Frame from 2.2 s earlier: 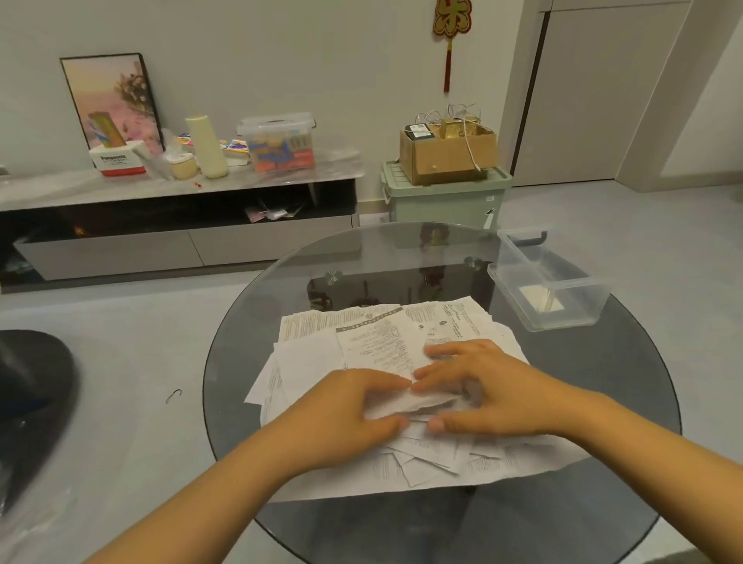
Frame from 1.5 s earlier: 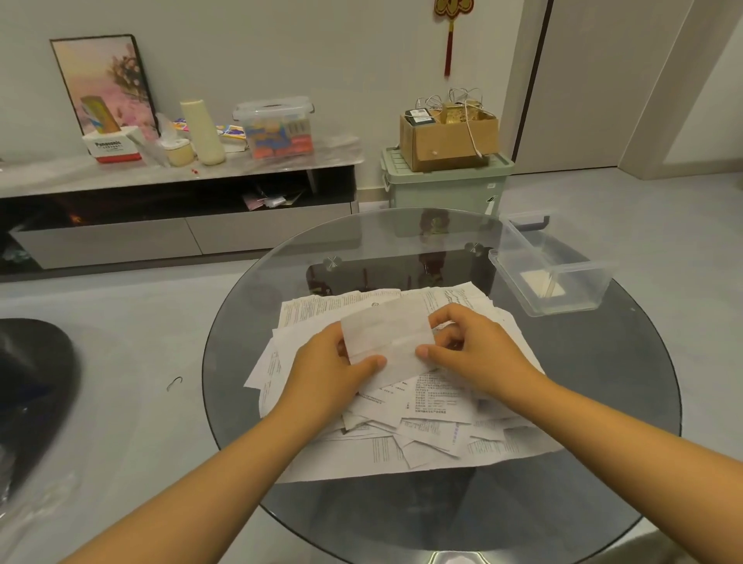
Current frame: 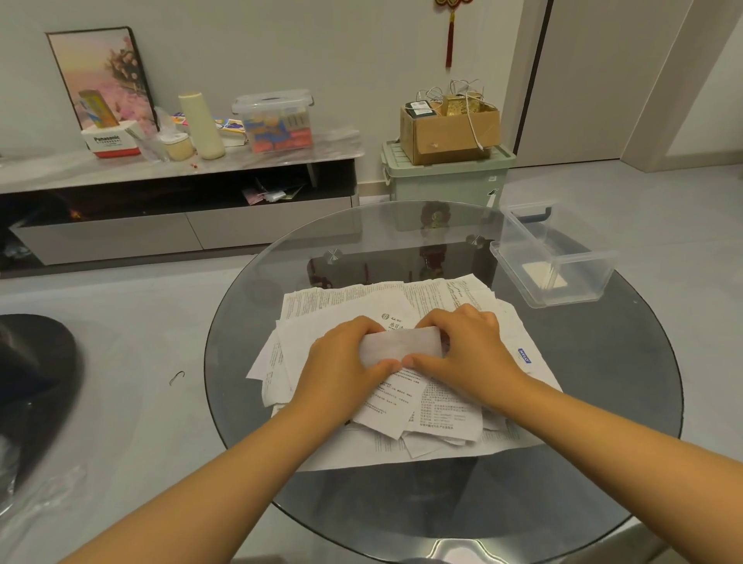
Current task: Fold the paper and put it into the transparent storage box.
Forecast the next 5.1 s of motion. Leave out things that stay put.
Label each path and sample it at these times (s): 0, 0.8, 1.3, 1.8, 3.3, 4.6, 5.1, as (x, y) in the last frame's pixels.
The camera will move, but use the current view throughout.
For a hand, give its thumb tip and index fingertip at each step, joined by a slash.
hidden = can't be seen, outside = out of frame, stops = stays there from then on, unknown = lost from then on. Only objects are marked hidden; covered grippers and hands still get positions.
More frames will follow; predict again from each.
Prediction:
small white printed leaflet: (401, 347) (394, 356) (403, 351) (420, 338) (521, 315) (595, 334) (595, 334)
white leaflet with round logo: (391, 390) (391, 390) (391, 390) (391, 390) (391, 390) (391, 390) (481, 382)
left hand: (401, 353)/(389, 329) (396, 360)/(394, 336) (399, 357)/(402, 344) (414, 345)/(407, 329) (511, 322)/(516, 308) (500, 405)/(493, 340) (489, 427)/(485, 351)
right hand: (400, 351)/(409, 330) (397, 354)/(391, 336) (413, 349)/(410, 347) (412, 348)/(432, 342) (523, 323)/(514, 312) (538, 351)/(522, 338) (499, 385)/(478, 365)

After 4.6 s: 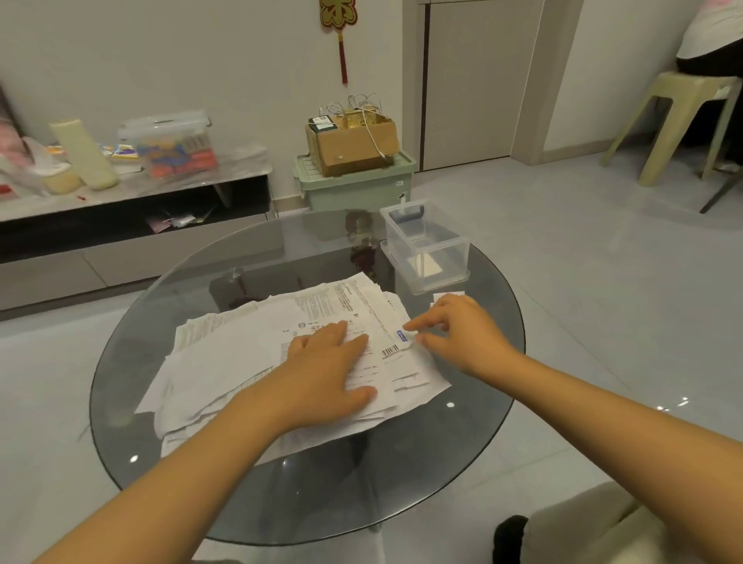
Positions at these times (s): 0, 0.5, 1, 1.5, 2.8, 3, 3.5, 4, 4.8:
white leaflet with round logo: (354, 363) (344, 365) (338, 350) (342, 347) (346, 352) (346, 350) (340, 358) (340, 365) (360, 352)
left hand: (377, 383)/(373, 328) (367, 404)/(366, 339) (326, 326)/(309, 353) (335, 380)/(332, 333) (341, 352)/(338, 338) (341, 354)/(334, 328) (339, 361)/(339, 342) (344, 361)/(349, 353) (360, 358)/(359, 324)
right hand: (410, 330)/(398, 322) (378, 366)/(360, 352) (370, 353)/(385, 363) (372, 342)/(374, 355) (350, 350)/(352, 335) (345, 354)/(347, 326) (346, 350)/(338, 344) (352, 360)/(351, 357) (361, 358)/(362, 325)

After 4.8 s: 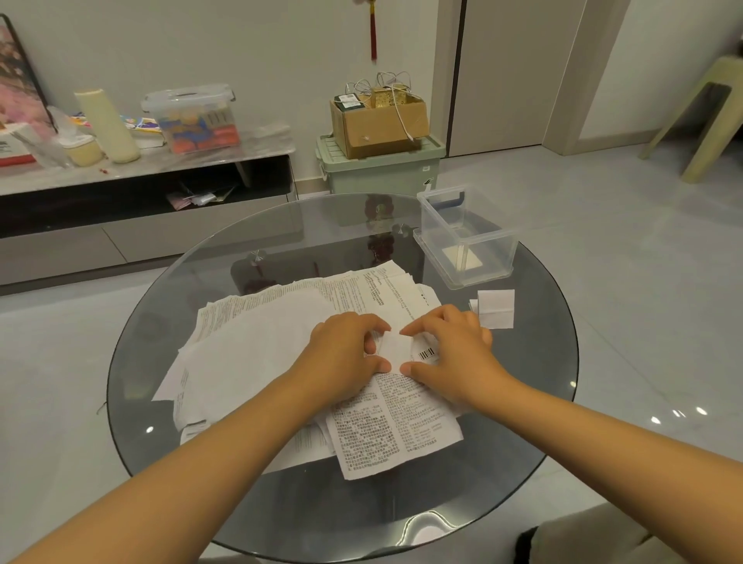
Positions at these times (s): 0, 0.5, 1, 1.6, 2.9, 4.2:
white leaflet with round logo: (395, 350) (413, 331) (490, 306) (492, 313) (492, 336) (492, 336)
left hand: (393, 356)/(393, 319) (408, 326)/(404, 318) (481, 302)/(473, 282) (487, 314)/(479, 302) (434, 361)/(434, 349) (377, 499)/(404, 422)
right hand: (394, 356)/(396, 321) (412, 330)/(417, 317) (492, 294)/(493, 287) (489, 312)/(486, 297) (441, 358)/(433, 337) (407, 479)/(398, 439)

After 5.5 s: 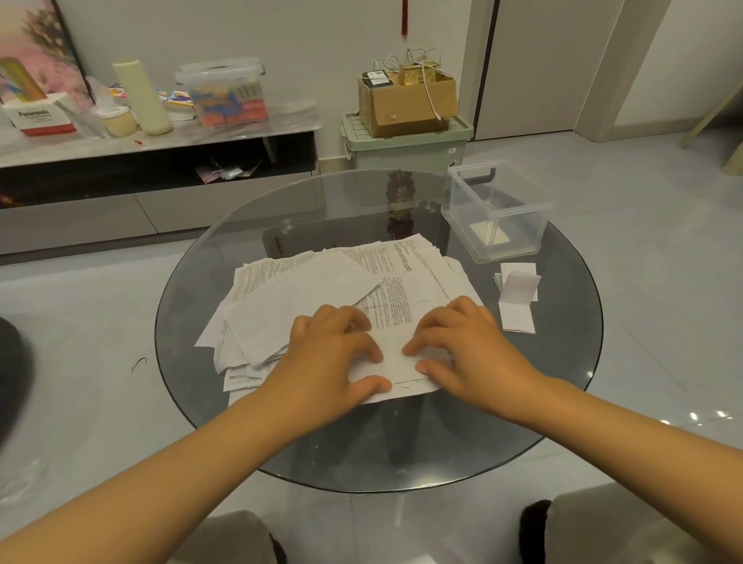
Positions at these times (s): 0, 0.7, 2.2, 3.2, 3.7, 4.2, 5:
white leaflet with round logo: (517, 303) (517, 303) (517, 303) (517, 303) (517, 303) (533, 275) hidden
white leaflet with dense text: (396, 355) (396, 340) (401, 334) (431, 325) (528, 279) (577, 283) (526, 261)
left hand: (396, 375)/(392, 348) (384, 337)/(385, 324) (391, 351)/(394, 329) (424, 327)/(417, 324) (499, 297)/(489, 277) (525, 308)/(526, 289) (518, 292)/(513, 264)
right hand: (408, 357)/(392, 336) (400, 332)/(396, 318) (409, 348)/(413, 337) (432, 318)/(435, 310) (509, 278)/(518, 282) (557, 283)/(565, 283) (510, 275)/(521, 267)

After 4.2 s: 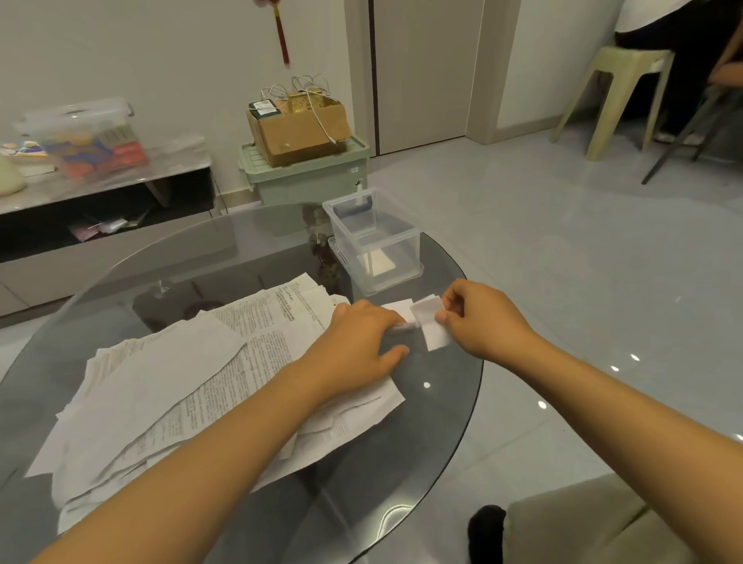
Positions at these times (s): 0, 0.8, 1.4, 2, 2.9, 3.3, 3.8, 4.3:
white leaflet with dense text: (432, 322) (393, 310) (397, 318) (397, 311) (401, 347) stops
white leaflet with blank back: (151, 393) (151, 393) (151, 393) (151, 393) (135, 396) (172, 378) (238, 368) (278, 383)
left hand: (409, 340)/(410, 319) (404, 323)/(398, 293) (392, 314)/(390, 299) (396, 304)/(388, 277) (209, 390)/(183, 339) (218, 379)/(232, 373) (209, 364)/(206, 338) (282, 411)/(270, 349)
right hand: (436, 308)/(443, 307) (397, 305)/(407, 293) (398, 306)/(395, 294) (398, 313)/(390, 279) (272, 383)/(269, 365) (262, 387)/(253, 340) (303, 333)/(303, 341) (338, 361)/(322, 319)

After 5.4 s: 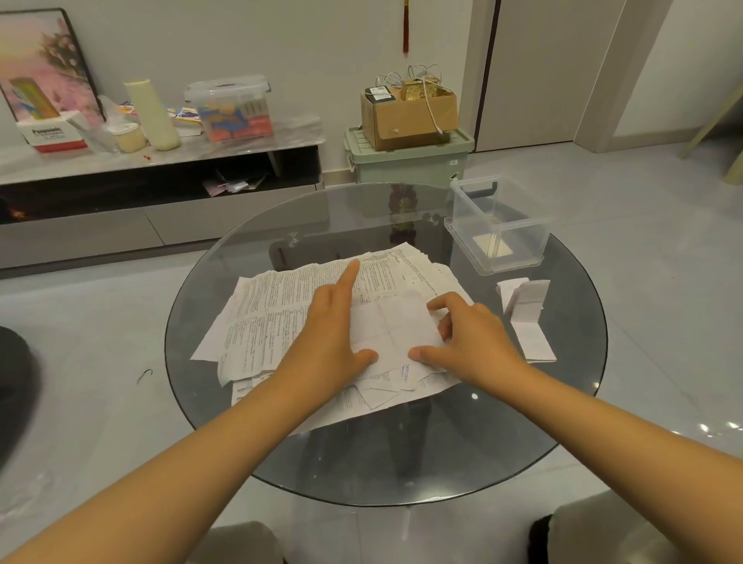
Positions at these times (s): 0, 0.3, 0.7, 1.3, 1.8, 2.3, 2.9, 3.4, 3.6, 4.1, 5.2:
white leaflet with blank back: (391, 331) (401, 332) (403, 331) (399, 337) (398, 364) (412, 354) (421, 332) (426, 335) (438, 342) (496, 290) (572, 281)
left hand: (385, 347)/(362, 259) (394, 359)/(396, 322) (394, 345)/(394, 337) (382, 337)/(391, 307) (389, 371)/(406, 346) (400, 338)/(405, 344) (419, 347)/(418, 302) (425, 348)/(422, 310) (432, 332)/(430, 313) (485, 292)/(481, 271) (530, 315)/(535, 281)
right hand: (403, 345)/(423, 302) (425, 341)/(415, 274) (399, 356)/(393, 326) (409, 334)/(416, 290) (408, 348)/(401, 335) (400, 367)/(403, 344) (415, 347)/(419, 310) (422, 341)/(426, 313) (437, 330)/(440, 316) (497, 294)/(502, 286) (577, 282)/(581, 266)

